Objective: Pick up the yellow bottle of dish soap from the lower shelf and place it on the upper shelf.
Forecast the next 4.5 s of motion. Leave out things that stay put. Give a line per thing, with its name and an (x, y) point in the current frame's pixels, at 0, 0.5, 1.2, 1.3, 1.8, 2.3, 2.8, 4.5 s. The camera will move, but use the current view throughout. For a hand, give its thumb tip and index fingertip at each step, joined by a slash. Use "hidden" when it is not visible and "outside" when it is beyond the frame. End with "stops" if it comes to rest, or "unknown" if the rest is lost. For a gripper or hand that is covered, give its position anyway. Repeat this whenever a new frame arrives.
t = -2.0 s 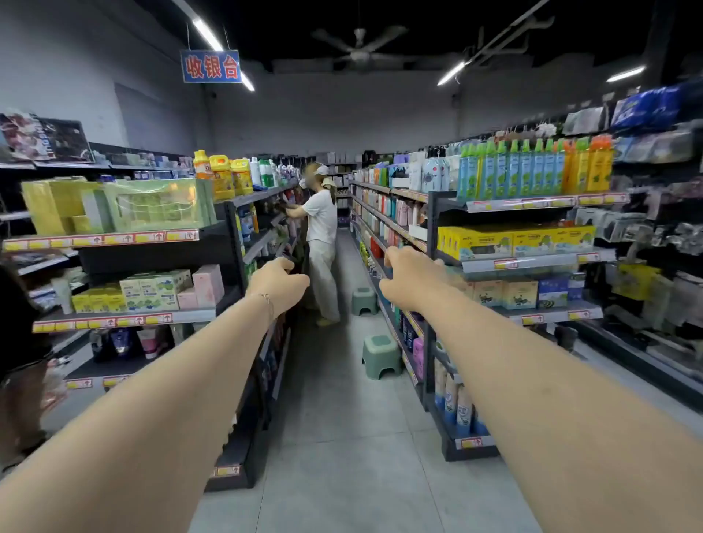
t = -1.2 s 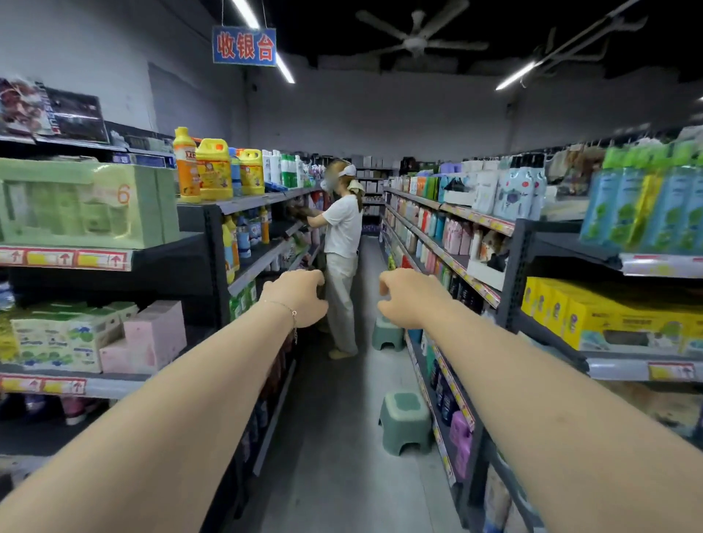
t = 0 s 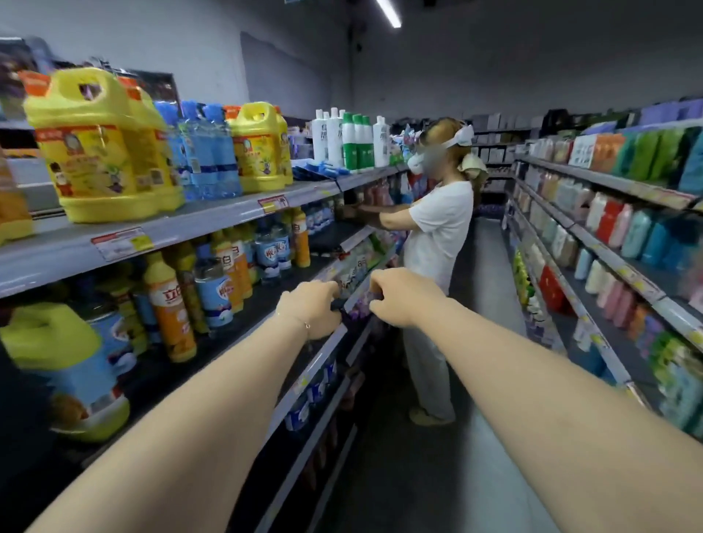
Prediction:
orange-label dish soap bottle with yellow cap: (300, 238) (300, 238) (300, 238) (300, 238) (302, 238) (299, 240) (311, 234) (82, 121)
left hand: (338, 310)/(339, 295) (325, 243)/(321, 238) (319, 243)/(309, 239) (317, 241)/(305, 236) (310, 235)/(296, 233) (311, 243)/(296, 236) (326, 242)/(309, 232) (146, 146)/(106, 127)
right hand: (373, 299)/(377, 295) (350, 235)/(349, 234) (313, 240)/(307, 234) (311, 240)/(306, 238) (304, 229)/(298, 226) (304, 236)/(294, 227) (326, 232)/(311, 219) (159, 155)/(156, 140)

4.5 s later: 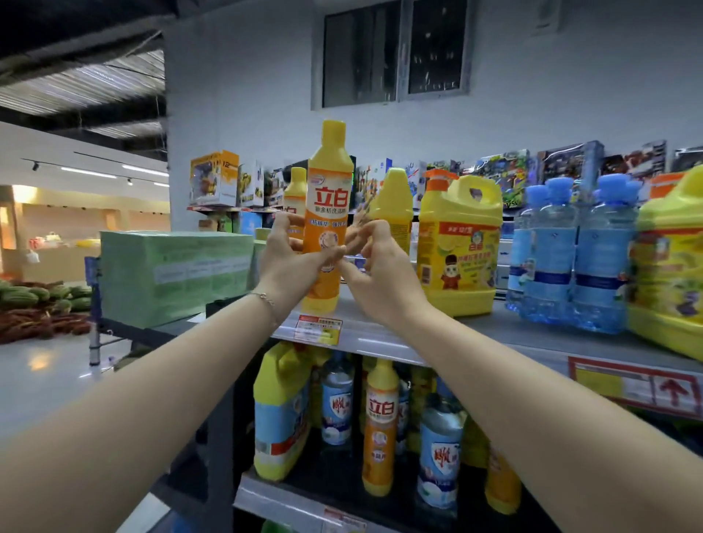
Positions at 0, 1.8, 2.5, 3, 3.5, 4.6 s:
orange-label dish soap bottle with yellow cap: (326, 218) (332, 232) stops
yellow dish soap jug with orange pump: (389, 214) (383, 239) (354, 244) (300, 427) (310, 423) (340, 415)
orange-label dish soap bottle with yellow cap: (380, 426) (380, 426) (380, 426) (380, 426) (381, 406) (384, 431)
right hand: (334, 252)/(352, 235) (407, 237)/(407, 228) (387, 280)/(380, 244) (331, 472)/(332, 418) (362, 432)/(382, 395) (361, 448)/(394, 394)

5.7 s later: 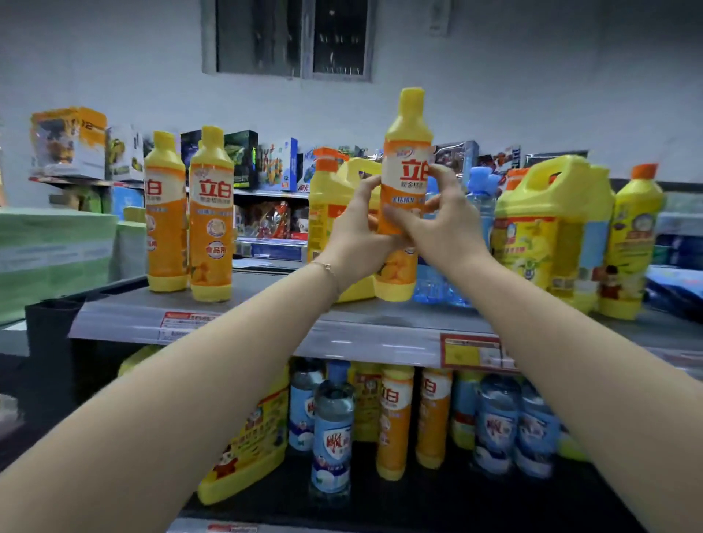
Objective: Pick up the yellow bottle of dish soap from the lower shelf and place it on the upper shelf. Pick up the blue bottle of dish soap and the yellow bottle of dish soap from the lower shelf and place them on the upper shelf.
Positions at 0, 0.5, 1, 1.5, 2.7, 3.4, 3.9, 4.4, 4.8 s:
orange-label dish soap bottle with yellow cap: (403, 196) (283, 208) (255, 213) (253, 222) stops
clear blue dish soap bottle: (333, 434) (333, 434) (333, 434) (333, 434) (293, 426) (288, 433) (347, 286) (468, 230) (466, 240)
slim yellow dish soap bottle with orange cap: hidden hidden hidden hidden (341, 407) (342, 429) (434, 334) (592, 237) (677, 224)
left hand: (416, 235)/(392, 175) (284, 243)/(267, 182) (258, 240)/(226, 193) (266, 267)/(247, 240) (322, 451)/(300, 404) (305, 479)/(289, 410) (374, 354)/(362, 278) (503, 256)/(468, 225) (488, 268)/(463, 240)
right hand: (382, 203)/(416, 162) (270, 224)/(293, 185) (254, 231)/(268, 216) (277, 265)/(288, 262) (324, 423)/(349, 390) (318, 461)/(334, 408) (402, 357)/(440, 307) (553, 249)/(603, 201) (637, 226)/(693, 180)

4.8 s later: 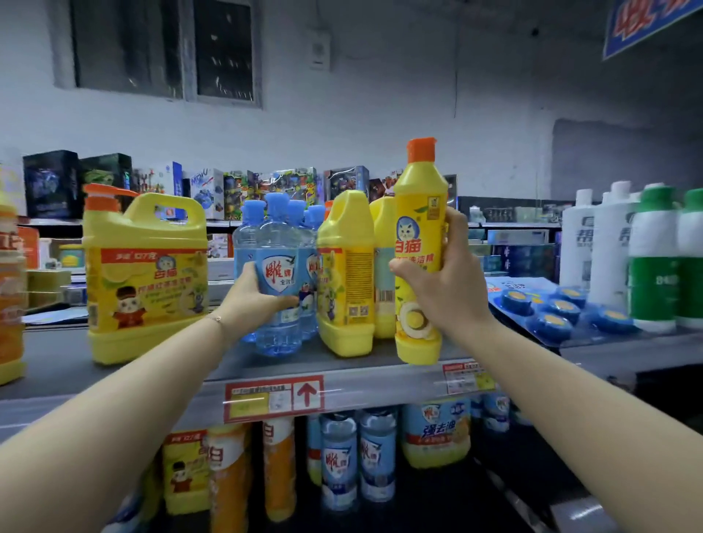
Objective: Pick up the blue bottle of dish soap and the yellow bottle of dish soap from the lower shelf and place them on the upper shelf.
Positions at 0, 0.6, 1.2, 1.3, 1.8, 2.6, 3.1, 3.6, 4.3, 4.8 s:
slim yellow dish soap bottle with orange cap: (420, 253) (430, 264) stops
yellow dish soap jug with orange pump: (346, 275) (346, 275) (346, 267) (346, 268) (367, 255) (158, 365) (133, 505) (139, 515) (154, 497) (147, 517)
orange-label dish soap bottle with yellow cap: (227, 475) (227, 475) (227, 475) (227, 475) (227, 475) (227, 475) (227, 475) (227, 475) (234, 484) (183, 503)
left hand: (299, 302)/(275, 274) (335, 301)/(319, 276) (325, 317)/(311, 296) (320, 323)/(306, 301) (325, 308)/(300, 285) (116, 488)/(119, 379) outside/(97, 511) outside/(107, 513) outside/(109, 532) (105, 473)/(104, 439)
right hand: (393, 256)/(428, 214) (412, 261)/(442, 232) (317, 290)/(376, 253) (318, 283)/(375, 255) (343, 260)/(386, 237) (161, 415)/(202, 347) outside/(173, 476) (182, 524)/(194, 476) (203, 525)/(235, 466) outside/(180, 482)

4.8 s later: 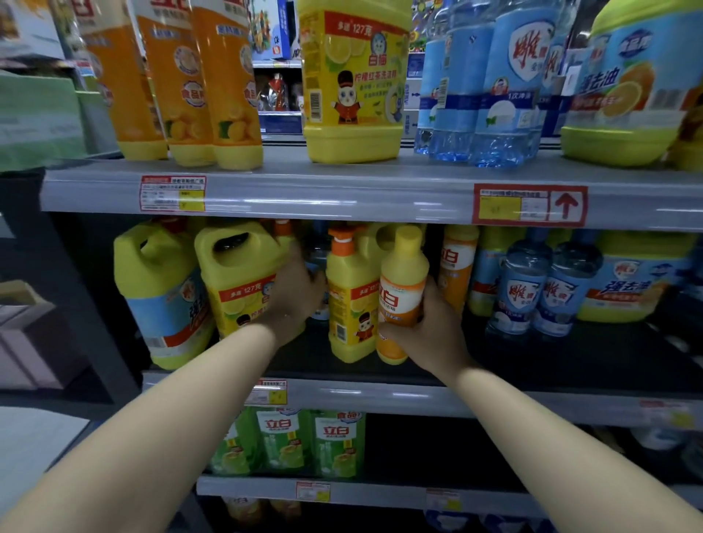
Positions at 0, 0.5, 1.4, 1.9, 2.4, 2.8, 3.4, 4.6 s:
orange-label dish soap bottle with yellow cap: (401, 295) (398, 306) (379, 254) (509, 73) (589, 8) (498, 5) outside (88, 32)
clear blue dish soap bottle: (319, 280) (317, 283) (266, 307) outside (441, 43) (448, 53) stops
left hand: (323, 264)/(315, 239) (329, 261)/(313, 245) (291, 259)/(279, 193) outside outside outside (137, 81)/outside (197, 210)/(179, 180)
right hand: (376, 325)/(397, 278) (373, 336)/(394, 286) (340, 300)/(361, 235) (470, 60)/outside outside outside outside (204, 193)/(227, 178)

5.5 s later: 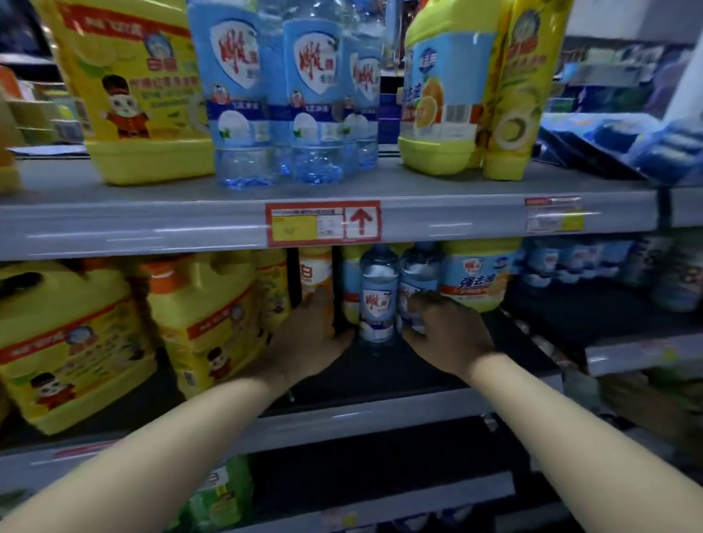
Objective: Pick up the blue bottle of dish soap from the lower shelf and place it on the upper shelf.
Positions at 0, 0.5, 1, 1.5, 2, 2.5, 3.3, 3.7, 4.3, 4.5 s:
clear blue dish soap bottle: (379, 295) (380, 298) (369, 307) (292, 159) (271, 16) (284, 67) (302, 53) stops
clear blue dish soap bottle: (418, 288) (420, 294) (423, 309) (403, 164) (375, 49) (375, 73) stops
yellow dish soap jug with orange pump: (132, 82) (132, 82) (132, 82) (132, 82) (132, 82) (132, 82) (137, 59) outside outside outside
left hand: (353, 328)/(339, 293) (406, 312)/(377, 276) (387, 344)/(372, 297) (342, 193)/(289, 91) (332, 11)/outside (332, 64)/(248, 7) (162, 104)/(119, 96) (149, 55)/(33, 19) outside outside
right hand: (403, 319)/(404, 299) (413, 314)/(420, 275) (402, 341)/(410, 283) (387, 214)/(402, 133) (341, 37)/(400, 13) (353, 65)/(407, 35) (130, 114)/(140, 100) (137, 71)/(158, 70) outside (8, 315)/(17, 237)

